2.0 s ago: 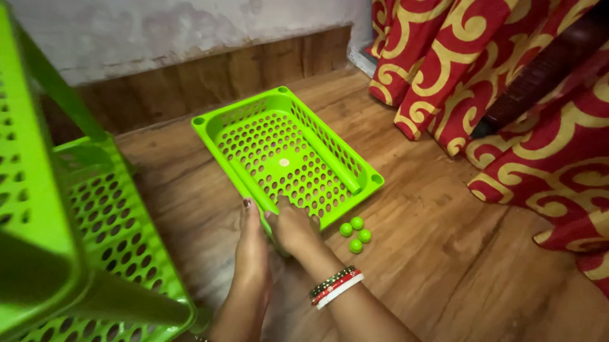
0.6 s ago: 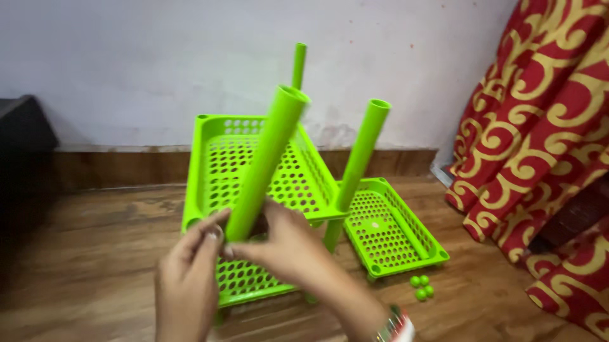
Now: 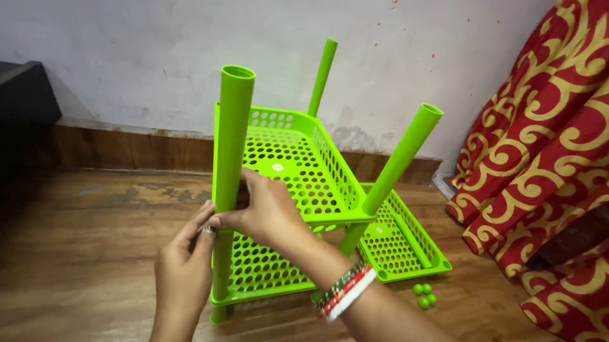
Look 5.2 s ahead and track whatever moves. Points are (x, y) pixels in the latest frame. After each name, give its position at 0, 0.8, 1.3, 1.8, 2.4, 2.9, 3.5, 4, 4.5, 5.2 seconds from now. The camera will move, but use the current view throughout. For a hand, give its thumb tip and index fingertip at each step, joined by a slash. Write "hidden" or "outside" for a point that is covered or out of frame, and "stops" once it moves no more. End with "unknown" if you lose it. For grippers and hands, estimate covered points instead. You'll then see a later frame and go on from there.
green plastic tube: (231, 144) (233, 147) (233, 147) (228, 155) (219, 151) (217, 154) (209, 155) stops
left hand: (211, 226)/(211, 205) (231, 235)/(214, 210) (232, 235)/(216, 207) (200, 219)/(189, 178) (254, 163)/(242, 177) (240, 152)/(230, 162) (241, 177)/(230, 187) (239, 173)/(233, 187) (238, 158)/(226, 168) (237, 182)/(229, 194)
right hand: (214, 223)/(227, 193) (206, 200)/(237, 184) (218, 207)/(226, 174) (240, 230)/(253, 199) (243, 253)/(262, 240) (244, 235)/(252, 230) (244, 241)/(253, 234) (248, 239)/(251, 232) (243, 243)/(252, 231) (249, 239)/(254, 237)

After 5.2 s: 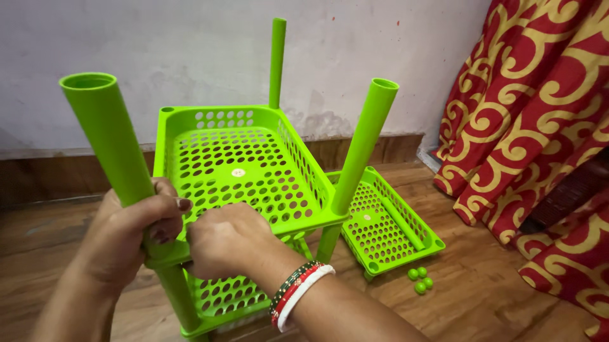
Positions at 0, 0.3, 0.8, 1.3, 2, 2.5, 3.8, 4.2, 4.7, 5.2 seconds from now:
left hand: (175, 202)/(166, 218) (172, 158)/(153, 171) (178, 176)/(166, 182) (174, 161)/(170, 175) (171, 173)/(164, 180) (180, 195)/(165, 207) (179, 178)/(169, 182) (182, 195)/(172, 206) (171, 170)/(144, 188) (188, 193)/(172, 202)
right hand: (202, 263)/(210, 259) (198, 265)/(212, 250) (198, 262)/(210, 252) (195, 266)/(212, 251) (198, 265)/(211, 251) (190, 266)/(214, 252) (198, 263)/(218, 249) (189, 267)/(216, 252) (198, 261)/(211, 248) (192, 264)/(215, 253)

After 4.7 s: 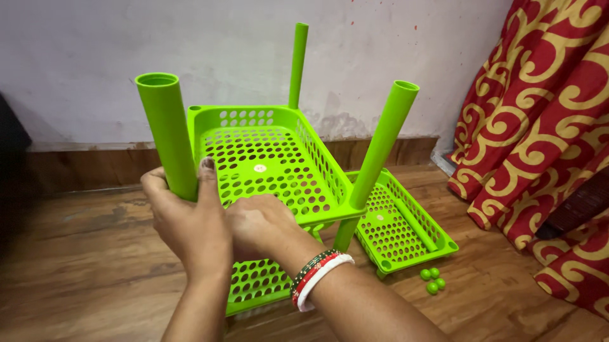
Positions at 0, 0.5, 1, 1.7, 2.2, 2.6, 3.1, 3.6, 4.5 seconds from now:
left hand: (207, 162)/(183, 177) (220, 183)/(206, 191) (209, 153)/(194, 172) (210, 162)/(182, 174) (218, 161)/(205, 174) (213, 178)/(204, 182) (208, 155)/(202, 170) (210, 186)/(199, 191) (208, 189)/(207, 190)

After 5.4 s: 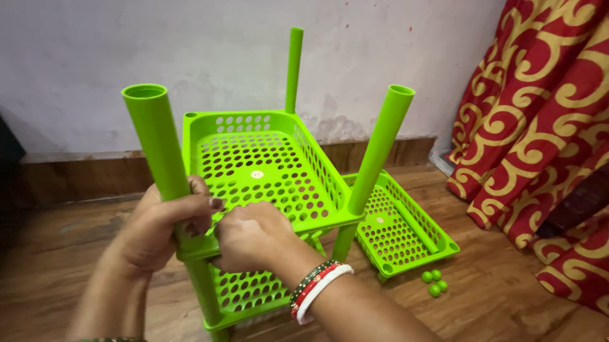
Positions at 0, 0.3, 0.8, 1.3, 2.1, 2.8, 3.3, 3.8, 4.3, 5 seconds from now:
green plastic tube: (169, 175) (165, 172) (162, 171) (165, 173) (162, 178) (171, 172) (183, 179) (179, 177) (174, 175) (169, 181)
left hand: (209, 200)/(202, 204) (207, 175)/(197, 193) (204, 183)/(196, 192) (200, 172)/(180, 187) (196, 218)/(183, 200) (202, 257)/(173, 228) (207, 257)/(185, 222) (209, 260)/(180, 234) (209, 258)/(179, 234) (207, 264)/(179, 241)
right hand: (214, 260)/(238, 249) (221, 261)/(235, 250) (225, 259)/(230, 252) (221, 256)/(228, 249) (205, 266)/(210, 235) (156, 221)/(186, 196) (183, 242)/(167, 215) (161, 233)/(196, 204) (170, 236)/(181, 197) (134, 228)/(167, 225)

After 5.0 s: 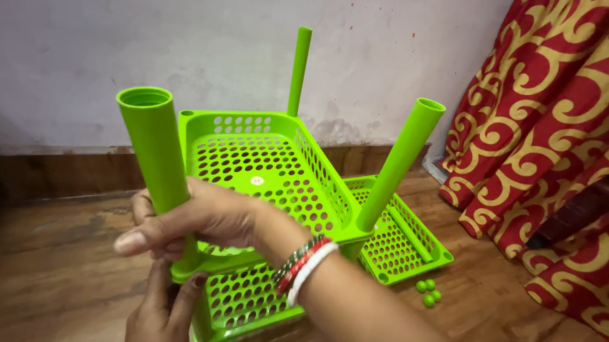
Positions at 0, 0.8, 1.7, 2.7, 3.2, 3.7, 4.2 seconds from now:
left hand: (199, 274)/(168, 247) (199, 270)/(171, 243) (193, 273)/(173, 239) (196, 265)/(174, 239) (200, 269)/(180, 237) (194, 266)/(169, 240) (193, 264)/(173, 239)
right hand: (127, 243)/(164, 237) (127, 232)/(158, 230) (108, 195)/(161, 207) (101, 162)/(107, 177) (103, 135)/(106, 166) (65, 126)/(87, 165) (93, 168)/(112, 198)

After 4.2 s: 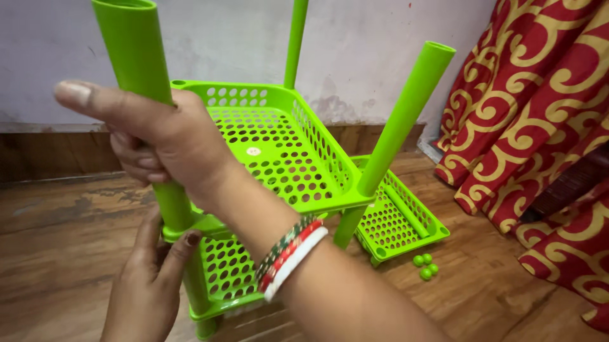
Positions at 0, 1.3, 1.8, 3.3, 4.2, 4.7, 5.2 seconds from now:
left hand: (192, 232)/(170, 208) (195, 234)/(174, 212) (186, 242)/(173, 216) (194, 237)/(162, 198) (193, 234)/(163, 203) (194, 233)/(168, 205) (186, 237)/(167, 207)
right hand: (81, 100)/(104, 141) (84, 155)/(141, 173) (102, 120)/(127, 153) (149, 207)/(141, 175) (150, 207)/(166, 160) (159, 214)/(165, 169) (139, 200)/(185, 180)

